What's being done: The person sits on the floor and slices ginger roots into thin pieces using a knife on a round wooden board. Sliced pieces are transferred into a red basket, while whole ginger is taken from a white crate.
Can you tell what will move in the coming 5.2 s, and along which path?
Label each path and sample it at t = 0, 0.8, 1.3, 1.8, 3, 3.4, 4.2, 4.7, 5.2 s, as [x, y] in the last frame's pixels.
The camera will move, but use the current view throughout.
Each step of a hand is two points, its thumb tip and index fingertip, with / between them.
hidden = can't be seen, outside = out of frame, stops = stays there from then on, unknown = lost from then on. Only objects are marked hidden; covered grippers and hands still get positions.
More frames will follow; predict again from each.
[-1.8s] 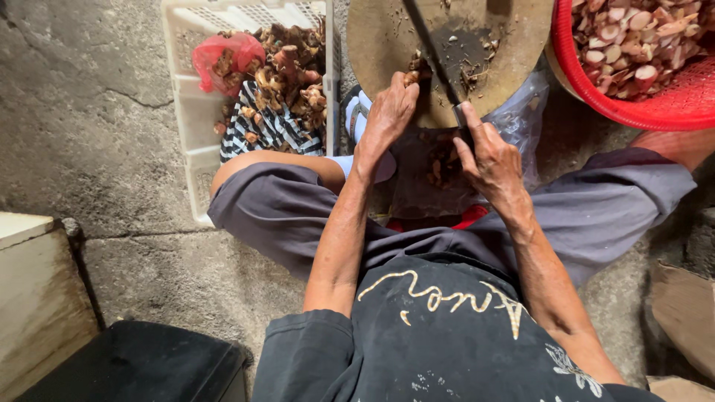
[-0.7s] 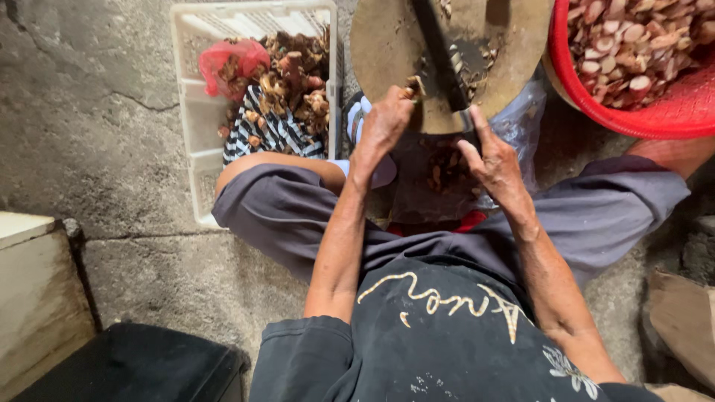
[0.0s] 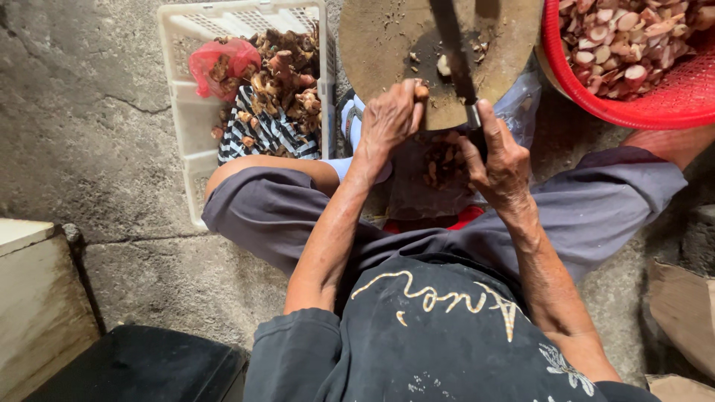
large dark knife: [459, 69] [404, 67] [408, 66] [441, 69] [421, 74] [406, 72] [449, 70] [598, 68] [579, 105]
small brown ginger piece: [419, 89] [414, 96] [419, 95] [398, 89] [401, 99] [401, 96] [397, 84] [377, 64] [377, 64]
left hand: [418, 99]/[410, 88] [407, 101]/[406, 95] [420, 107]/[408, 87] [388, 70]/[392, 76] [390, 86]/[387, 89] [391, 94]/[391, 87] [384, 75]/[383, 75] [490, 37]/outside [503, 75]/[505, 70]
right hand: [463, 138]/[487, 100] [455, 137]/[457, 96] [446, 148]/[447, 110] [457, 143]/[470, 102] [432, 150]/[443, 111] [433, 147]/[441, 108] [459, 136]/[475, 98] [564, 163]/[607, 120] [554, 194]/[590, 155]

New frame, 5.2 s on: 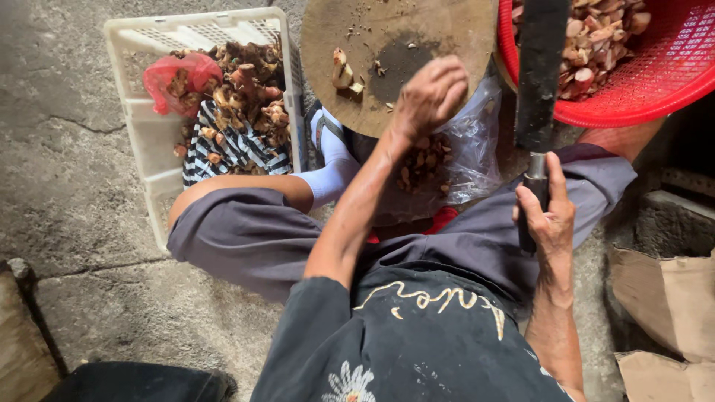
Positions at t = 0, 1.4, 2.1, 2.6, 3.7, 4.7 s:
large dark knife: [537, 106] [443, 60] [418, 59] [401, 57] [428, 53] [434, 70]
small brown ginger piece: [344, 73] [409, 77] [408, 76] [404, 78] hidden hidden
left hand: [465, 80]/[467, 75] [403, 97]/[389, 69] [405, 91]/[400, 70] [404, 91]/[397, 69] [425, 80]/[413, 54] [419, 72]/[412, 55]
right hand: [521, 191]/[551, 152] [456, 134]/[472, 94] [442, 130]/[452, 91] [433, 133]/[435, 94] [444, 132]/[457, 92] [445, 131]/[453, 96]

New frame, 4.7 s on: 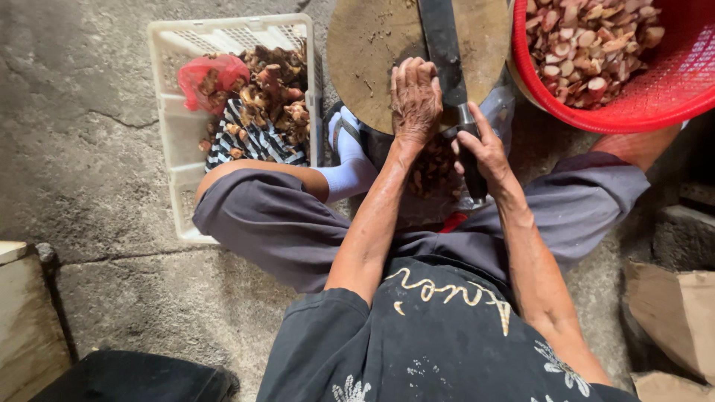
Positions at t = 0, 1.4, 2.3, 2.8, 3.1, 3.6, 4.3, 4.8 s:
large dark knife: [451, 78] [671, 111] [469, 51] [463, 42] [458, 50] [457, 63] [490, 109] [477, 86]
left hand: [436, 79]/[430, 63] outside [261, 192]/[249, 178] [256, 191]/[251, 185] [206, 208]/[210, 208] [232, 213]/[219, 211] [240, 221]/[226, 210] [238, 217]/[223, 206]
right hand: [460, 136]/[469, 104] [595, 200]/[647, 185] [505, 134]/[514, 108] [507, 136]/[517, 109] [507, 139]/[516, 109] [499, 145]/[501, 111] [496, 147]/[505, 118] [489, 145]/[504, 112]

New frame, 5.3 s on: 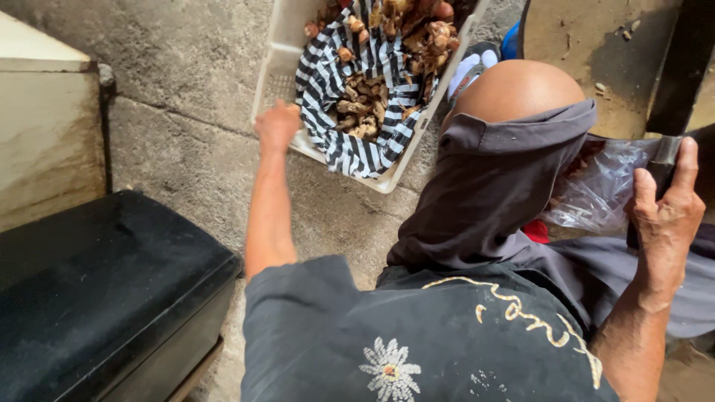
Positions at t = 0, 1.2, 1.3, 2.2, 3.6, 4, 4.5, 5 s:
large dark knife: [677, 95] [651, 87] [668, 87] [693, 94] [687, 38] [675, 39] [680, 29] [676, 31]
large tan ginger root: hidden outside outside [642, 66] [636, 64] [642, 64] [645, 61] [638, 60]
left hand: [293, 105]/[281, 104] outside outside [591, 86]/[630, 52] [621, 81]/[626, 53] stops
right hand: [641, 181]/[685, 153] [600, 172]/[649, 145] [609, 177]/[667, 150] [639, 171]/[704, 138] [640, 147]/[696, 105] [633, 148]/[684, 108] [638, 143]/[688, 102] [632, 141]/[685, 99]

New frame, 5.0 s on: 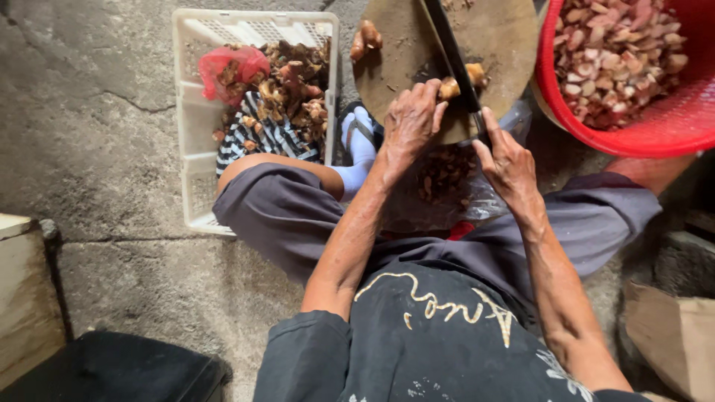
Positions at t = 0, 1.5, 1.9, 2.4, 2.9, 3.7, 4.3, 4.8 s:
large dark knife: [456, 65] [435, 73] [456, 73] [457, 77] [462, 81] [430, 73] [525, 108] [454, 116]
large tan ginger root: [447, 88] [434, 94] [432, 93] [416, 98] [430, 101] [424, 106] [403, 90] [404, 89]
left hand: [444, 105]/[436, 84] [441, 106]/[430, 90] [433, 108]/[423, 88] [422, 108]/[411, 87] [424, 118]/[421, 88] [424, 119]/[415, 96] [453, 99]/[446, 89] [403, 111]/[397, 93]
right hand: [473, 142]/[486, 104] [462, 159]/[469, 122] [467, 152]/[485, 115] [471, 146]/[484, 109] [471, 148]/[486, 111] [455, 149]/[454, 115] [512, 172]/[543, 139] [476, 196]/[489, 163]

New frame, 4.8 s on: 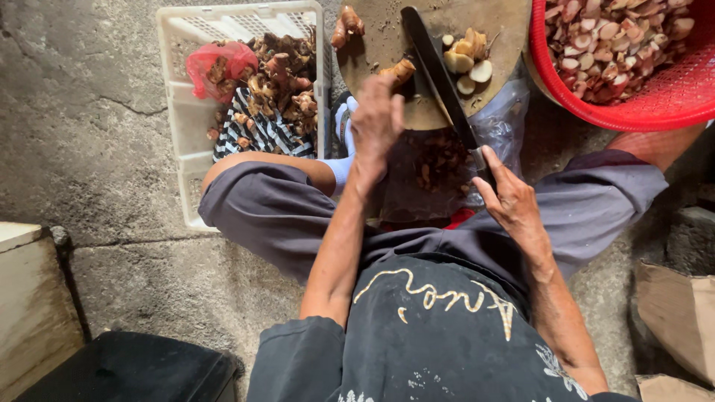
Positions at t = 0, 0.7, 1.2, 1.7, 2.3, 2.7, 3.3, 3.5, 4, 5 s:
large dark knife: [448, 98] [434, 48] [428, 49] [467, 50] [458, 55] [470, 51] [447, 55] [466, 59] [417, 91] [450, 58]
large tan ginger root: [395, 74] [428, 74] [426, 75] [434, 74] [438, 76] [439, 70] [441, 78] [442, 78] [362, 87] [425, 77]
left hand: [396, 97]/[389, 78] [427, 87]/[419, 64] [428, 88]/[418, 63] [437, 90]/[424, 64] [429, 90]/[423, 67] [435, 81]/[431, 62] [444, 92]/[435, 65] [442, 94]/[434, 65] [372, 97]/[352, 83] [426, 96]/[416, 58]
right hand: [476, 180]/[487, 145] [460, 128]/[468, 89] [461, 134]/[467, 96] [474, 123]/[492, 83] [473, 134]/[485, 94] [476, 122]/[495, 80] [465, 129]/[476, 91] [473, 118]/[490, 80] [442, 179]/[454, 143] [465, 143]/[481, 103]

